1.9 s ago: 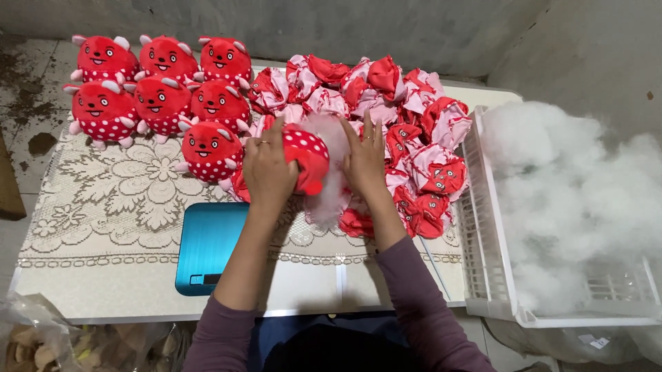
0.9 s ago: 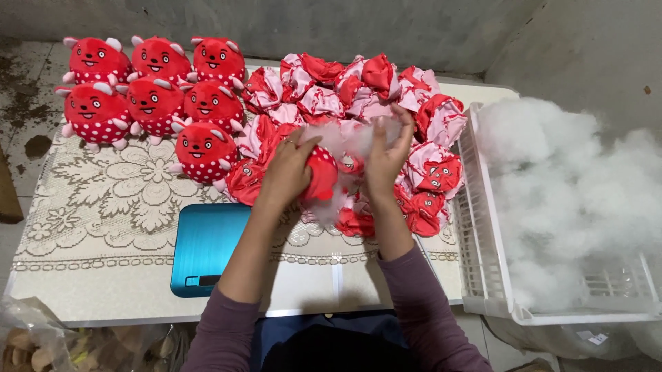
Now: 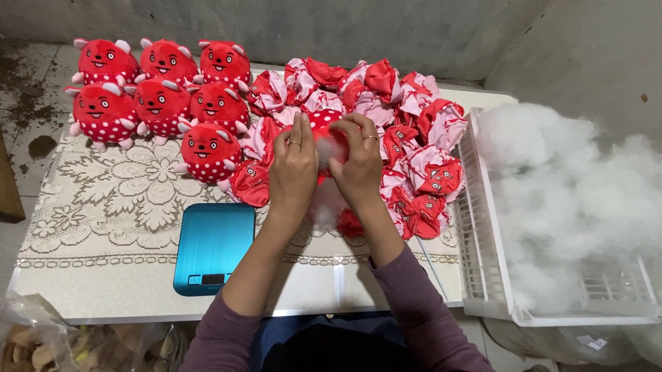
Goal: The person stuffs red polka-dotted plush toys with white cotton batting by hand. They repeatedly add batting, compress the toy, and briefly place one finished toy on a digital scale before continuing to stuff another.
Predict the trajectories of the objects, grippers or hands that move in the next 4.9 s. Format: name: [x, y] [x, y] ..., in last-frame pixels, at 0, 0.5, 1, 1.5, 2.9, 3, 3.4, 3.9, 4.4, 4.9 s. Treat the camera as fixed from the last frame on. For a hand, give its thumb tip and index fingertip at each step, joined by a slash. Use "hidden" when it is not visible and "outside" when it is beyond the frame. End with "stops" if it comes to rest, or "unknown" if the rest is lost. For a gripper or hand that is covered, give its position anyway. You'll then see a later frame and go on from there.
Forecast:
red polka-dotted plush toy: [323, 143] [323, 152] [316, 139] [326, 144] [326, 154] [327, 154] [335, 159] [332, 150] stops
left hand: [306, 145]/[304, 119] [323, 156]/[320, 132] [304, 145]/[297, 121] [324, 161]/[324, 139] [312, 149]/[321, 129] [323, 153]/[329, 135] [341, 185]/[343, 146] [323, 143]/[333, 131] [320, 145]/[332, 132] [325, 154]/[334, 137]
right hand: [338, 152]/[333, 127] [328, 137]/[325, 126] [317, 148]/[316, 143] [331, 142]/[338, 118] [337, 152]/[327, 131] [335, 140]/[336, 136] [346, 152]/[343, 123] [347, 185]/[331, 128] [340, 157]/[343, 147] [342, 159]/[340, 142]

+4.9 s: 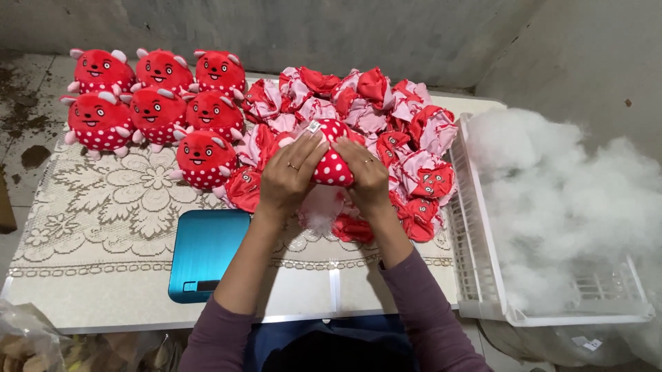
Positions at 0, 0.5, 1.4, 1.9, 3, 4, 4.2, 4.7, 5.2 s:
red polka-dotted plush toy: [326, 153] [322, 152] [321, 162] [318, 156] [324, 167] [324, 158] [320, 156] [318, 159] [313, 164]
left hand: [319, 159]/[327, 143] [307, 156]/[321, 142] [313, 154]/[327, 148] [315, 150]/[320, 141] [309, 164]/[319, 145] [311, 150]/[326, 135] [308, 149]/[321, 133] [295, 160]/[311, 131] [304, 155]/[309, 150]
right hand: [335, 164]/[333, 147] [336, 157]/[328, 137] [335, 171]/[327, 145] [328, 196]/[320, 141] [328, 184]/[325, 165] [335, 167]/[324, 158] [313, 187]/[318, 143] [335, 165]/[324, 149] [330, 172]/[316, 144]

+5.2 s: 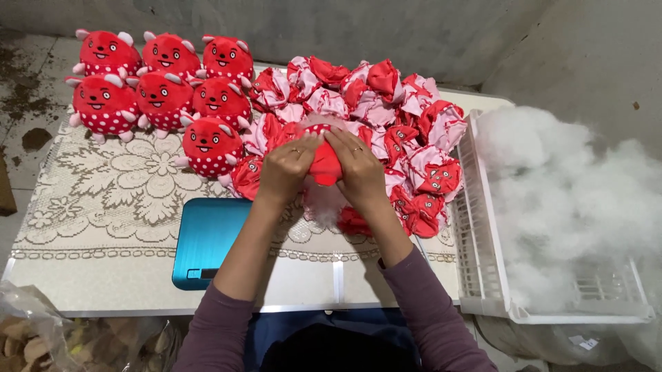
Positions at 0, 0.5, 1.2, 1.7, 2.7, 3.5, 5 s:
red polka-dotted plush toy: [323, 155] [319, 158] [286, 162] [245, 170] [236, 179] [198, 184] [206, 210]
left hand: [314, 145]/[320, 140] [316, 171]/[316, 137] [283, 174]/[281, 144] [205, 246]/[186, 184] [190, 271]/[163, 217] [197, 189]/[168, 159] [199, 212]/[189, 186]
right hand: [339, 164]/[327, 135] [323, 186]/[318, 136] [290, 186]/[290, 140] [243, 176]/[264, 143] [244, 170]/[252, 161] [220, 186]/[229, 166] [217, 210]/[228, 184]

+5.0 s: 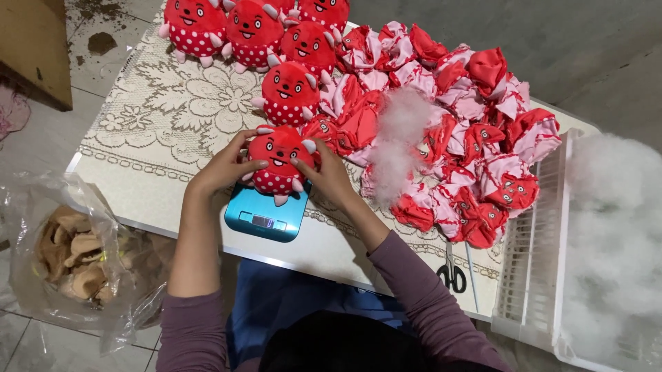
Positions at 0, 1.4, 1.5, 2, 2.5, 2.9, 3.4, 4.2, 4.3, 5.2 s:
red polka-dotted plush toy: [278, 161] [279, 160] [279, 160] [279, 160] [279, 160] [279, 160] [280, 159] [382, 136] [393, 139] [419, 147]
left hand: [271, 161]/[264, 132] [267, 145]/[254, 116] [252, 128]/[247, 105] [223, 107]/[237, 85] [239, 116]/[246, 98] [243, 121]/[250, 105] [288, 169]/[274, 123] [387, 145]/[380, 103] [397, 146]/[392, 104] [417, 149]/[412, 103]
right hand: [288, 164]/[302, 140] [306, 149]/[318, 125] [325, 136]/[332, 118] [373, 117]/[371, 94] [332, 138]/[336, 111] [318, 141]/[319, 116] [296, 157]/[302, 128] [397, 130]/[415, 110] [409, 134]/[427, 115] [418, 165]/[428, 158]

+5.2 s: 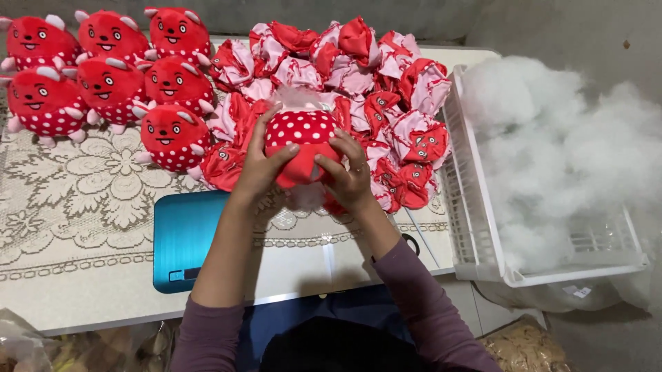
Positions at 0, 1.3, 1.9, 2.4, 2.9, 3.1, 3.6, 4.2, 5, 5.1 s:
red polka-dotted plush toy: [302, 147] [290, 147] [280, 163] [271, 174] [271, 174] [271, 174] [271, 174] [275, 176] [272, 149] [276, 149]
white batting clump: [302, 100] [302, 100] [302, 100] [302, 100] [302, 100] [302, 100] [297, 122] [308, 126] [297, 114] [297, 114]
wispy white batting tuft: [306, 195] [306, 195] [310, 192] [321, 155] [318, 159] [321, 157] [375, 139] [317, 158] [296, 154] [295, 161]
left hand: [298, 151]/[279, 108] [283, 143]/[294, 129] [302, 186]/[286, 151] [317, 184]/[314, 137] [309, 154]/[314, 148] [306, 154]/[312, 151] [311, 167]/[310, 137] [296, 211]/[285, 151] [298, 177]/[268, 122] [299, 170]/[267, 119]
right hand: [313, 163]/[314, 155] [310, 157]/[291, 148] [307, 191]/[309, 152] [330, 161]/[320, 144] [322, 161]/[317, 155] [332, 154]/[328, 148] [362, 140]/[359, 130] [327, 170]/[312, 155] [295, 183]/[290, 160] [302, 182]/[294, 170]

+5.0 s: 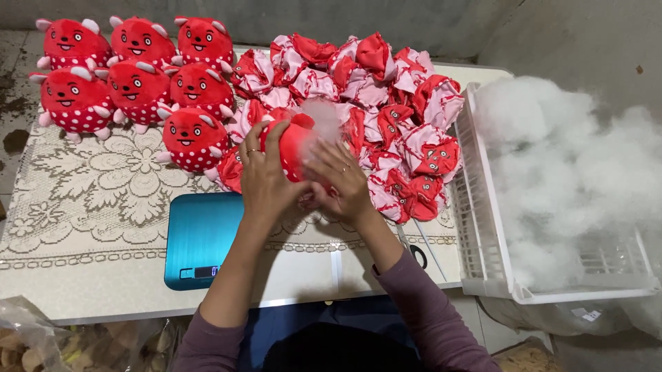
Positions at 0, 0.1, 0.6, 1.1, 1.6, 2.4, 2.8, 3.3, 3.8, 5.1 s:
red polka-dotted plush toy: [288, 151] [291, 151] [326, 165] [318, 163] [323, 160] [299, 151] [303, 152] [320, 155] [318, 147] [304, 148]
wispy white batting tuft: [310, 157] [309, 164] [341, 184] [324, 175] hidden hidden hidden hidden hidden hidden
left hand: [310, 180]/[285, 124] [312, 173]/[284, 121] [340, 193]/[332, 147] [314, 159]/[310, 129] [316, 168]/[313, 133] [282, 153]/[291, 120] [292, 162]/[292, 121] [312, 160]/[312, 131] [317, 147]/[314, 112] [295, 146]/[302, 121]
right hand: [308, 185]/[304, 162] [315, 184]/[308, 172] [340, 158]/[339, 134] [325, 170]/[326, 135] [327, 162]/[340, 131] [303, 173]/[299, 162] [313, 174]/[309, 164] [326, 150]/[338, 119] [333, 146]/[329, 120] [311, 149]/[301, 112]

